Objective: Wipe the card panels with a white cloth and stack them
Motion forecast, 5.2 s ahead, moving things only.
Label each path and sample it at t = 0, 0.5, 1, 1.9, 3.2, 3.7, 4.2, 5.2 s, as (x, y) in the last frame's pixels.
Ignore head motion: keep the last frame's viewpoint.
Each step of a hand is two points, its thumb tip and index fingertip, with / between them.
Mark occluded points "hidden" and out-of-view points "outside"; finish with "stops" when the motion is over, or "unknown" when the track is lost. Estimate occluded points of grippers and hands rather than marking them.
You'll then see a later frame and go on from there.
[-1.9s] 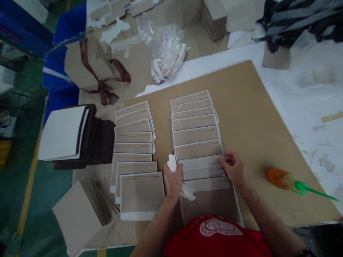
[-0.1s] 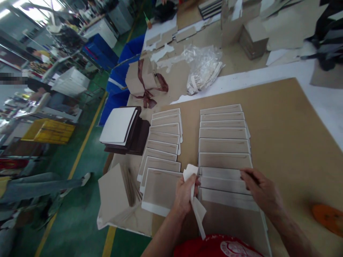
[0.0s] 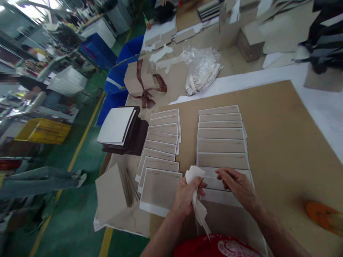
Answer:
bunch of white cloth strips: (196, 193) (198, 191) (196, 185) (195, 167) (196, 166) (195, 165) (197, 171) (199, 164)
white cloth strip: hidden (207, 175) (221, 169) (221, 159) (220, 158) (219, 158) (221, 160) (221, 160)
left hand: (201, 177)/(201, 181) (208, 181)/(205, 181) (202, 171)/(197, 173) (201, 158)/(197, 158) (202, 157)/(197, 158) (202, 157)/(197, 157) (200, 160)/(198, 165) (208, 156)/(203, 154)
right hand: (221, 172)/(219, 176) (216, 168)/(215, 172) (245, 167)/(247, 170) (240, 158)/(244, 159) (240, 155)/(246, 156) (240, 157)/(246, 157) (241, 158)/(239, 158) (252, 151)/(252, 156)

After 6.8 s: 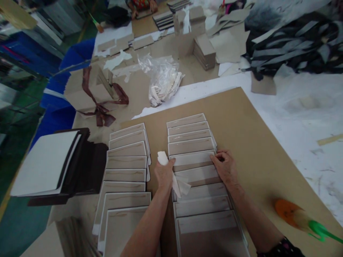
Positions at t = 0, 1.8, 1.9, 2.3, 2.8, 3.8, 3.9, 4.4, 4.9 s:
bunch of white cloth strips: (170, 171) hidden (187, 192) (173, 199) (165, 175) (169, 159) stops
white cloth strip: hidden hidden (199, 177) (198, 174) (192, 158) (191, 146) stops

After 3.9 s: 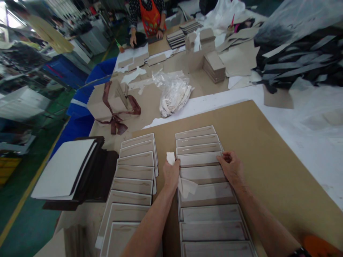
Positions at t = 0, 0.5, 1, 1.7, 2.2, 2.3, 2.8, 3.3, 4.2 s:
bunch of white cloth strips: (177, 171) (177, 171) (178, 171) (184, 194) (189, 196) (187, 194) (179, 189) (174, 183) (172, 182)
white cloth strip: hidden hidden hidden hidden (200, 180) (199, 177) (196, 174) (194, 168) (199, 165)
left hand: (179, 160)/(177, 160) (179, 160)/(177, 160) (179, 160)/(177, 160) (192, 181)/(191, 179) (203, 184)/(197, 175) (200, 184)/(195, 175) (191, 185)/(189, 174) (185, 177)/(183, 168) (183, 176)/(178, 173)
right hand: (218, 156)/(222, 155) (218, 155)/(222, 154) (218, 156)/(223, 155) (199, 173)/(199, 174) (209, 167)/(212, 177) (211, 164)/(213, 174) (215, 155)/(214, 156) (212, 154)/(203, 154) (215, 152)/(216, 158)

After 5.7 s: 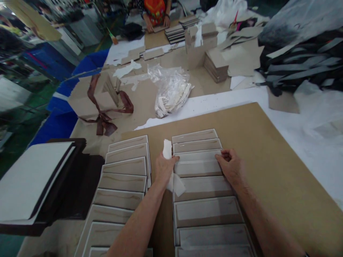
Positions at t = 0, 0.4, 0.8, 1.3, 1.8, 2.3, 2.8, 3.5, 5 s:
bunch of white cloth strips: (170, 164) (171, 164) (171, 163) (168, 164) (174, 183) (179, 183) (169, 179) (169, 164) (173, 156)
white cloth strip: hidden hidden hidden hidden hidden (188, 164) (197, 162) (198, 150) (196, 145)
left hand: (178, 157)/(173, 155) (178, 156)/(173, 155) (178, 156)/(173, 154) (176, 155)/(169, 153) (188, 171)/(187, 173) (191, 172)/(188, 170) (180, 169)/(174, 163) (178, 154)/(174, 151) (176, 145)/(171, 143)
right hand: (217, 154)/(221, 153) (217, 154)/(222, 152) (217, 154)/(221, 152) (219, 152)/(222, 152) (194, 164)/(194, 161) (198, 159)/(196, 161) (213, 154)/(215, 152) (217, 145)/(220, 147) (216, 143)/(218, 147)

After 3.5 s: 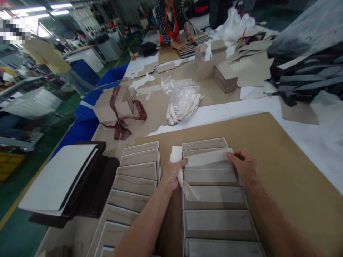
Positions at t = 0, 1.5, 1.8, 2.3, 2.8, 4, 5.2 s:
bunch of white cloth strips: (179, 170) (182, 162) (183, 162) (169, 162) (189, 181) (177, 160) (181, 160)
white cloth strip: hidden hidden hidden hidden (192, 164) (202, 147) (202, 144)
left hand: (189, 160)/(184, 157) (185, 152)/(181, 150) (186, 151)/(180, 149) (172, 149)/(171, 152) (203, 168)/(199, 164) (185, 151)/(182, 149) (185, 147)/(180, 145)
right hand: (227, 153)/(230, 156) (226, 152)/(228, 156) (225, 151)/(229, 155) (235, 151)/(237, 147) (196, 161)/(201, 167) (221, 143)/(224, 145) (219, 141)/(222, 144)

